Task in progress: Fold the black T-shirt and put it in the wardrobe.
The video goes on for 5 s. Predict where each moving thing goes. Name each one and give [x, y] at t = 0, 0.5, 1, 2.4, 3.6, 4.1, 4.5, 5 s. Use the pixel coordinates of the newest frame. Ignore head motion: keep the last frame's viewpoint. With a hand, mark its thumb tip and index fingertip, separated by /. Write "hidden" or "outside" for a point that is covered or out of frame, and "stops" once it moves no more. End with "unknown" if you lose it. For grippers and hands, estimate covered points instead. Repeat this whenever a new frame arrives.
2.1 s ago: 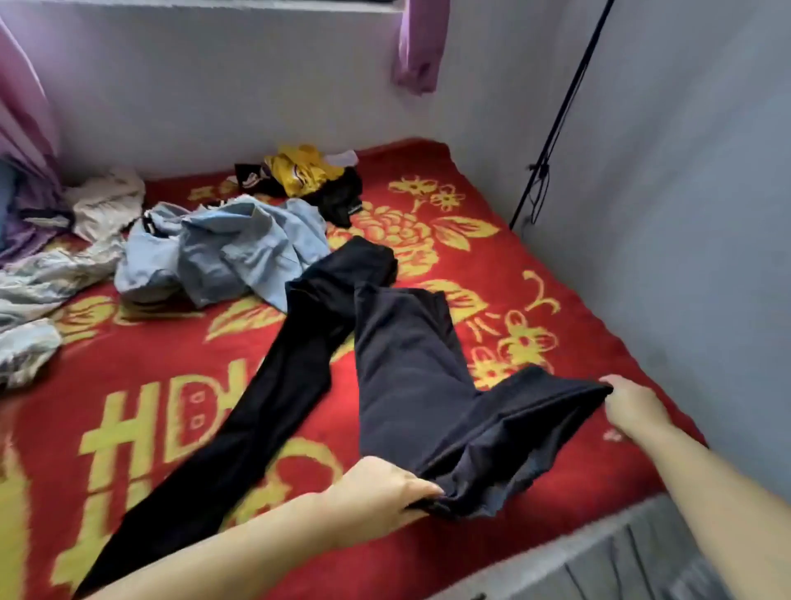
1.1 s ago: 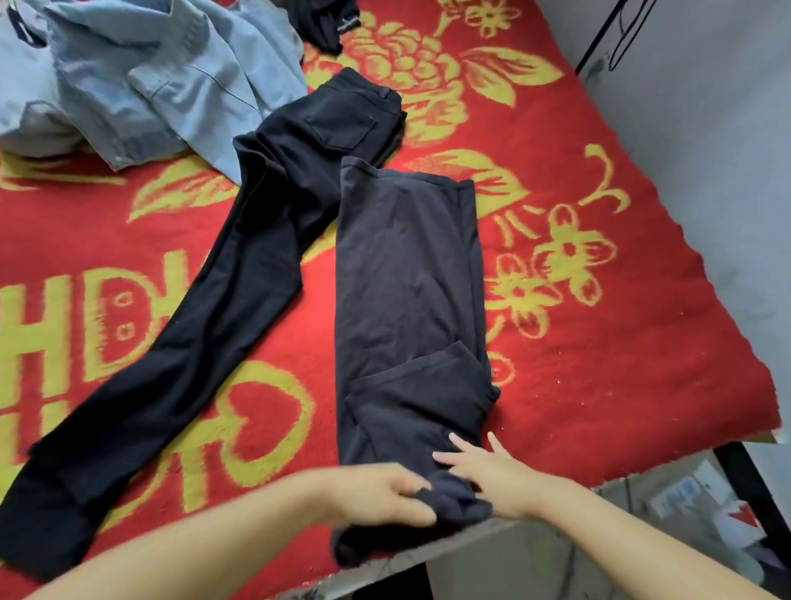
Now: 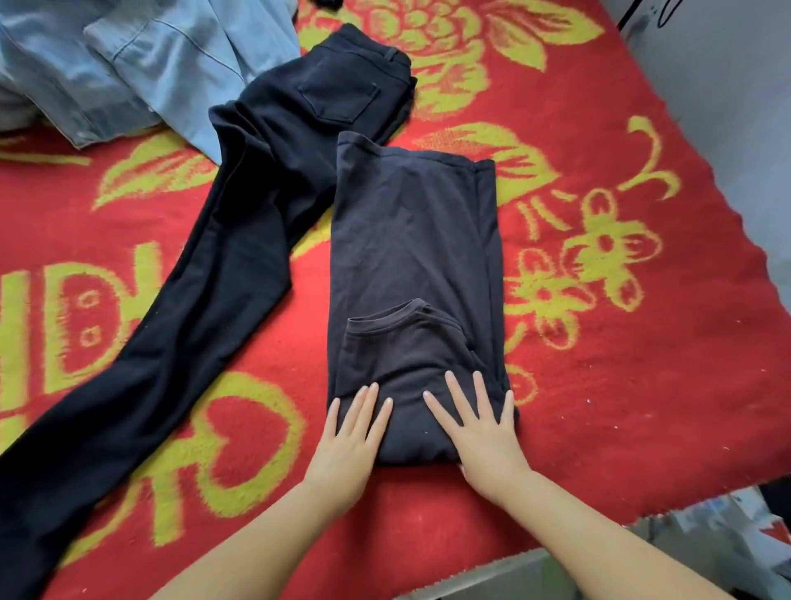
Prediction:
black T-shirt: [418, 309] [419, 374] [415, 329] [411, 329] stops
left hand: [349, 494]/[375, 421] [335, 457]/[360, 472] [401, 370]/[390, 337] [401, 311]/[392, 278] [373, 412]/[388, 345] [356, 396]/[387, 343] [354, 400]/[361, 338] [363, 397]/[388, 339]
right hand: [459, 453]/[429, 386] [495, 457]/[474, 456] [427, 359]/[429, 320] [406, 305]/[403, 271] [496, 370]/[495, 377] [515, 370]/[515, 374] [441, 355]/[444, 314] [454, 379]/[433, 324]

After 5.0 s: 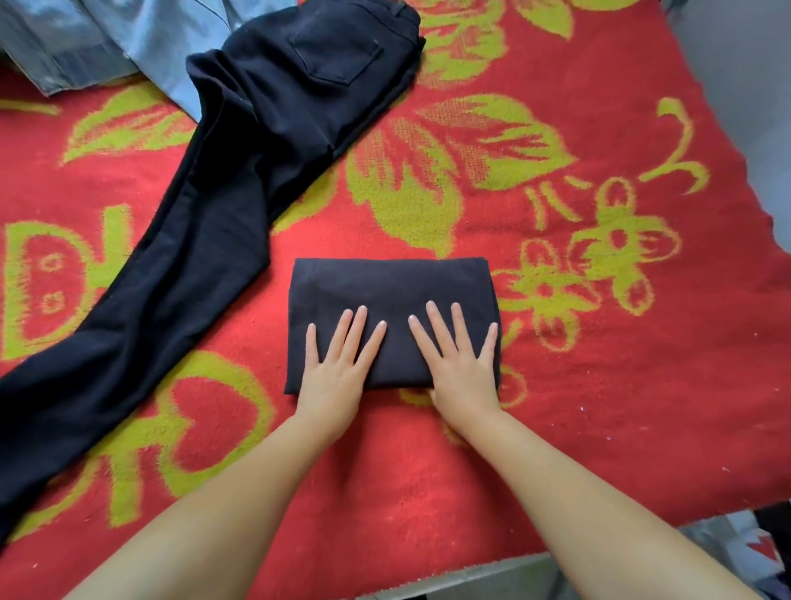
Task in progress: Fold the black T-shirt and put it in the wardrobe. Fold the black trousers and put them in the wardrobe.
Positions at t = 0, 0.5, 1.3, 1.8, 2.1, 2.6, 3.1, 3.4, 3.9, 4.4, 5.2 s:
black T-shirt: [393, 322] [345, 320] hidden hidden hidden hidden outside outside outside outside hidden
left hand: [341, 386]/[371, 327] [285, 355]/[325, 286] unknown
right hand: [439, 374]/[419, 315] [432, 330]/[377, 280] unknown

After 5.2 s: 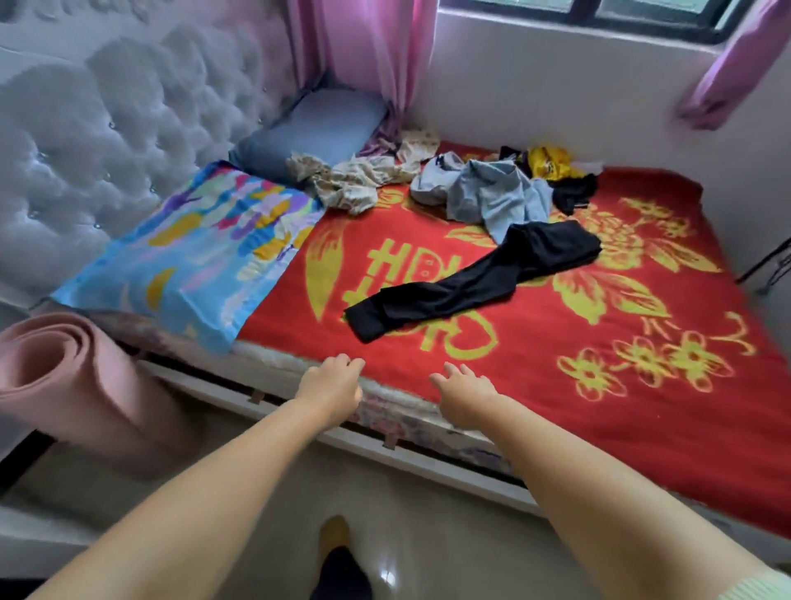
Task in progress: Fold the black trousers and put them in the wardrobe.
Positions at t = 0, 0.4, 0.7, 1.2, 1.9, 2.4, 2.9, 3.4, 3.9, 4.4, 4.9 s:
black trousers: [488, 278] [488, 278] [488, 278] [488, 278] [475, 379] [427, 402] [432, 363] [432, 343] [443, 371] [483, 314] [459, 414]
left hand: [356, 379]/[360, 358] [408, 296]/[411, 288] [449, 296]/[452, 292] [486, 270]/[489, 257] [466, 286]/[462, 287] [446, 283]/[460, 279] [456, 255]/[452, 253] [490, 313]/[486, 313] [514, 297]/[532, 285] [519, 228]/[527, 218] [527, 325]/[520, 328]
right hand: [456, 397]/[433, 370] [486, 322]/[478, 309] [525, 324]/[521, 316] [532, 261]/[530, 255] [528, 308]/[532, 315] [535, 276]/[532, 274] [567, 264]/[566, 260] [640, 337]/[632, 333] [581, 325]/[585, 320] [654, 263]/[647, 246] [607, 353]/[607, 345]

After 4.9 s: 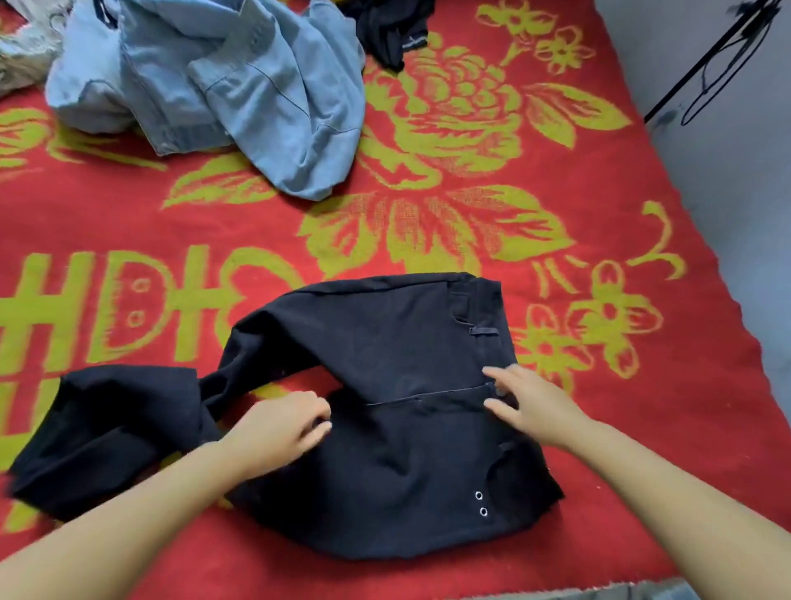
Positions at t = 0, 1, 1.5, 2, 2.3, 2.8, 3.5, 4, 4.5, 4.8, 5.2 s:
black trousers: [334, 427] [354, 432] [271, 427] [272, 417] [264, 433] [248, 425] [298, 423] [254, 423] [266, 411] [228, 413] [255, 446]
left hand: [331, 423]/[327, 415] [164, 465]/[142, 450] [111, 368]/[132, 333] [109, 441]/[122, 438] outside outside [31, 572]/[30, 533] outside [16, 329]/[43, 288] outside outside
right hand: [484, 401]/[484, 367] [310, 348]/[302, 328] [284, 326]/[290, 329] [261, 358]/[269, 346] [279, 345]/[281, 327] [264, 315]/[277, 308] [232, 550]/[232, 482] [185, 546]/[197, 513] [297, 311]/[286, 279] [297, 313]/[288, 301] [257, 520]/[257, 492]

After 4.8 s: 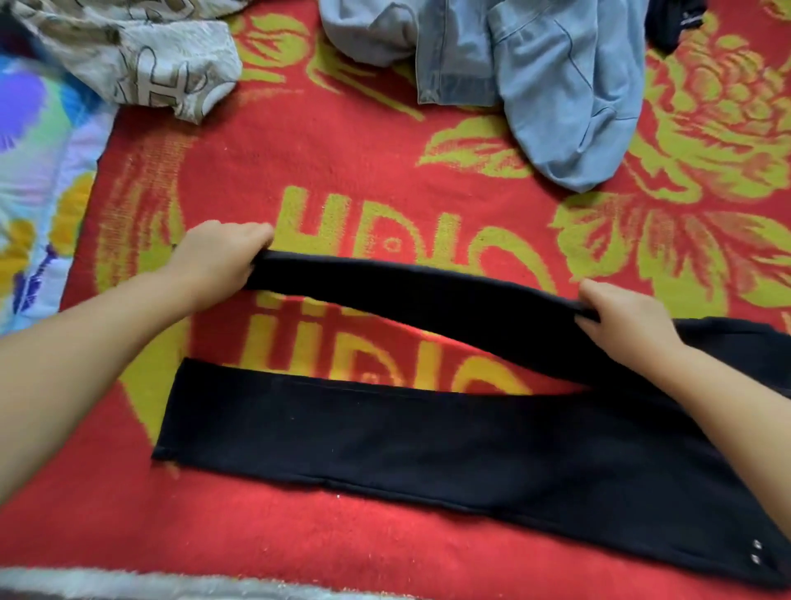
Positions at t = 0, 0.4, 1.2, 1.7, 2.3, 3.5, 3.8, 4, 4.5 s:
black trousers: [544, 421] [510, 445] [554, 454] [577, 463] [578, 470] [514, 468] [520, 485] [430, 468] [400, 458]
left hand: [246, 249]/[257, 248] [187, 471]/[229, 413] [627, 427]/[626, 401] [630, 557]/[644, 511] [657, 521]/[645, 471] [607, 509]/[579, 462] [483, 463]/[521, 472] [353, 444]/[362, 429] [359, 441]/[368, 430]
right hand: [581, 320]/[593, 310] [519, 521]/[501, 488] [751, 364]/[742, 354] outside outside [688, 481]/[687, 458] [568, 529]/[582, 517] [491, 483]/[478, 480] [482, 441]/[482, 423]

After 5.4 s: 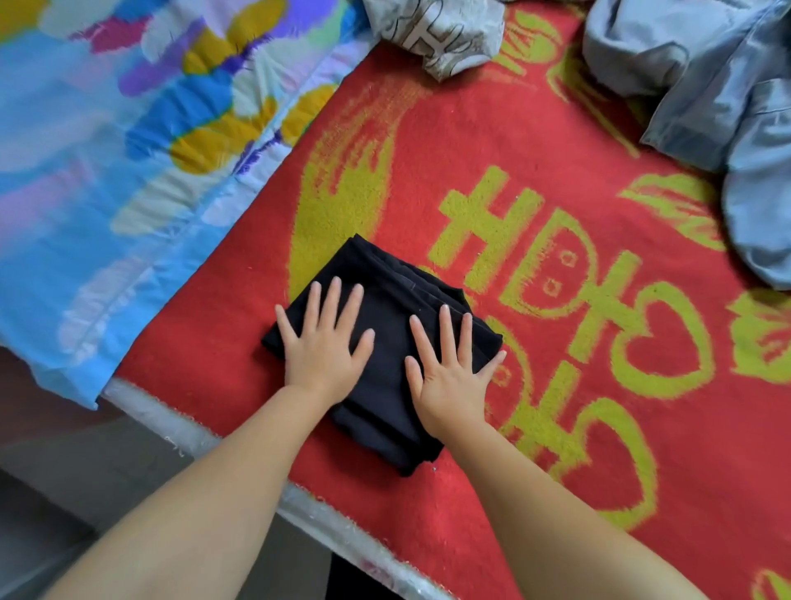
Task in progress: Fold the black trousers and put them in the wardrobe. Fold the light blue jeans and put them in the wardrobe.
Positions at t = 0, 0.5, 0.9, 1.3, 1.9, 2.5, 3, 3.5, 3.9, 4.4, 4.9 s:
black trousers: [383, 353] [377, 342] [376, 368] outside hidden outside outside outside outside stops
left hand: [368, 337]/[355, 298] [434, 450]/[406, 379] [432, 442]/[394, 372] [257, 596]/[229, 503] outside outside outside outside outside outside outside
right hand: [410, 355]/[418, 315] [490, 393]/[430, 362] [452, 382]/[402, 359] [331, 533]/[251, 494] outside outside outside outside outside outside outside

